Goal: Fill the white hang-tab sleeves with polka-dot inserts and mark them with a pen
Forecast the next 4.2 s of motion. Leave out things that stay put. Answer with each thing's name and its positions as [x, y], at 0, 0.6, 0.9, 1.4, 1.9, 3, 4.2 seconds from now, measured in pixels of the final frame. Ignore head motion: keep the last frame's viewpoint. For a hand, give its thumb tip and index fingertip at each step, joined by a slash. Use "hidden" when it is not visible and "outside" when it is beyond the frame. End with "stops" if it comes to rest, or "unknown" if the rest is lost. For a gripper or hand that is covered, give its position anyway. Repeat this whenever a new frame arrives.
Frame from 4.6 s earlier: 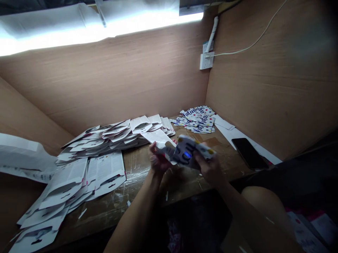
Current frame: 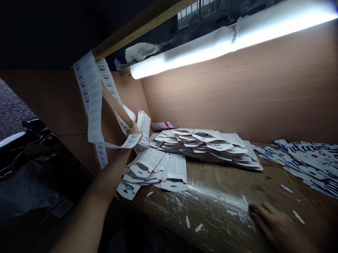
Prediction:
stack of white hang-tab sleeves: hidden [286, 208] [294, 241] stops
white hang-tab sleeve: hidden hidden [287, 205] [292, 196] [228, 184] [199, 179] [199, 179]
white hang-tab sleeve: hidden hidden hidden hidden [282, 209] [287, 187] [271, 184]
right hand: [254, 214]/[250, 214] [291, 202]/[296, 203] outside/[336, 213] [328, 213]/[327, 216] [298, 221]/[325, 223] [323, 220]/[304, 199] outside

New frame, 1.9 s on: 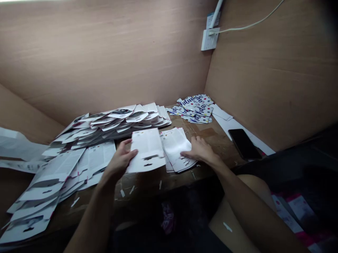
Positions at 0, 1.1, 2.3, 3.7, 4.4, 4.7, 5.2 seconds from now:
white hang-tab sleeve: [146, 150] [126, 159] stops
white hang-tab sleeve: [176, 145] [169, 132] [169, 134] [119, 112] stops
white hang-tab sleeve: hidden hidden hidden hidden [176, 136] [167, 134] [157, 136]
left hand: [139, 149]/[133, 140] [154, 123]/[175, 122] [156, 124]/[177, 124] unknown
right hand: [181, 147]/[191, 141] [179, 142]/[176, 135] [197, 95]/[198, 97] [136, 119]/[143, 115] [205, 133]/[203, 135] [188, 137]/[190, 141] [179, 144]/[178, 141]

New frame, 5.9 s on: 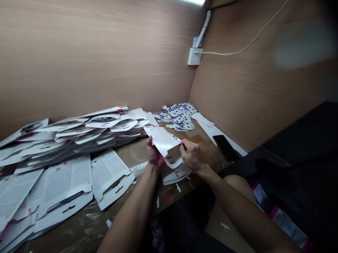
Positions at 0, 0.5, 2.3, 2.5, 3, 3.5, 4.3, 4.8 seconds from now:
white hang-tab sleeve: [165, 145] [162, 142] [85, 116] stops
white hang-tab sleeve: hidden hidden hidden [180, 153] [182, 141] [166, 147] [163, 147] [162, 146]
left hand: [152, 135]/[166, 131] [150, 134]/[163, 132] [147, 136]/[157, 133] [145, 136]/[156, 134] [169, 141]/[165, 140] [150, 137]/[170, 134] [148, 136]/[168, 132] [149, 135]/[165, 133]
right hand: [181, 145]/[178, 149] [178, 120]/[179, 119] [128, 126]/[128, 117] [181, 153]/[185, 143] [194, 142]/[196, 150] [177, 152]/[176, 154] [178, 152]/[176, 159] [191, 124]/[196, 126]

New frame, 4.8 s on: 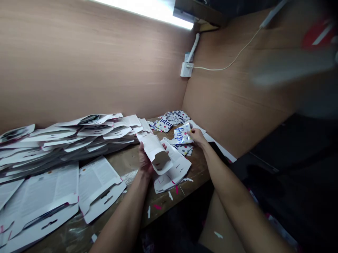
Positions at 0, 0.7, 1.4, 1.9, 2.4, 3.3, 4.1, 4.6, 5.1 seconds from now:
white hang-tab sleeve: [155, 153] [154, 156] [152, 148] [157, 149] [160, 151] [97, 113] [17, 140] stops
polka-dot insert: [183, 134] [179, 162] [161, 177] [162, 171] [164, 166] hidden hidden hidden hidden
white hang-tab sleeve: hidden hidden hidden hidden hidden hidden [175, 145] [158, 155] [158, 154]
left hand: [143, 142]/[159, 140] [139, 143]/[163, 141] [140, 143]/[160, 140] [150, 144]/[167, 143] [151, 145]/[166, 143] [149, 143]/[158, 140] [155, 143]/[154, 143] [139, 142]/[168, 141] [139, 142]/[166, 139]
right hand: [184, 131]/[189, 133] [175, 151]/[175, 148] [167, 182]/[155, 170] [164, 170]/[158, 163] [167, 176]/[160, 163] [104, 138]/[114, 142] [186, 151]/[184, 149] [168, 172]/[164, 164] [170, 168]/[167, 164]

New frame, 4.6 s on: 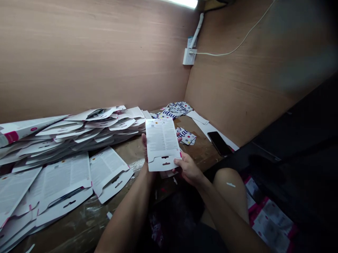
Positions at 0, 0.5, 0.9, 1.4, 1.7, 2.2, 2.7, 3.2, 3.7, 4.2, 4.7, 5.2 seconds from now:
white hang-tab sleeve: [162, 144] [162, 144] [163, 144] [163, 145] [165, 144] [158, 141] [159, 138] [158, 140] [157, 140] [153, 136] [157, 139] [160, 139]
polka-dot insert: [185, 136] [185, 136] [185, 136] [185, 136] [185, 136] [185, 136] [185, 136] [180, 135] [188, 140] [164, 153] [162, 157] [165, 151]
left hand: [143, 132]/[172, 131] [144, 132]/[169, 129] [146, 133]/[169, 130] [149, 132]/[169, 130] [154, 133]/[169, 131] [140, 132]/[159, 128] [149, 132]/[168, 131] [146, 132]/[160, 130] [143, 133]/[159, 129] [142, 135]/[160, 130] [147, 135]/[165, 132] [148, 135]/[162, 130]
right hand: [172, 160]/[168, 152] [174, 156]/[171, 152] [181, 151]/[175, 158] [183, 154]/[180, 156] [183, 149]/[181, 151] [182, 136]/[186, 129] [156, 169]/[164, 154] [181, 134]/[185, 132] [189, 147]/[191, 145] [175, 171]/[162, 154] [158, 168]/[156, 152] [174, 157]/[168, 155]

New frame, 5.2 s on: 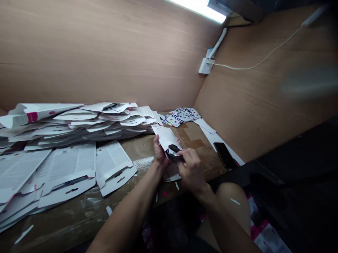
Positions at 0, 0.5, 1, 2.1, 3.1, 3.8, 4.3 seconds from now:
white hang-tab sleeve: [166, 140] [168, 141] [174, 140] [110, 161] stops
white hang-tab sleeve: hidden hidden hidden [174, 148] [170, 144] [165, 142] [166, 143]
polka-dot insert: hidden hidden hidden hidden hidden [176, 117] [193, 119]
left hand: [158, 134]/[172, 132] [160, 135]/[174, 133] [161, 138]/[177, 137] [163, 136]/[181, 137] [159, 133]/[176, 135] [153, 131]/[172, 133] [152, 131]/[172, 133]
right hand: [181, 161]/[175, 157] [174, 175]/[173, 160] [175, 158]/[175, 163] [184, 153]/[183, 153] [185, 157]/[183, 163] [180, 110]/[181, 113] [193, 119]/[194, 119]

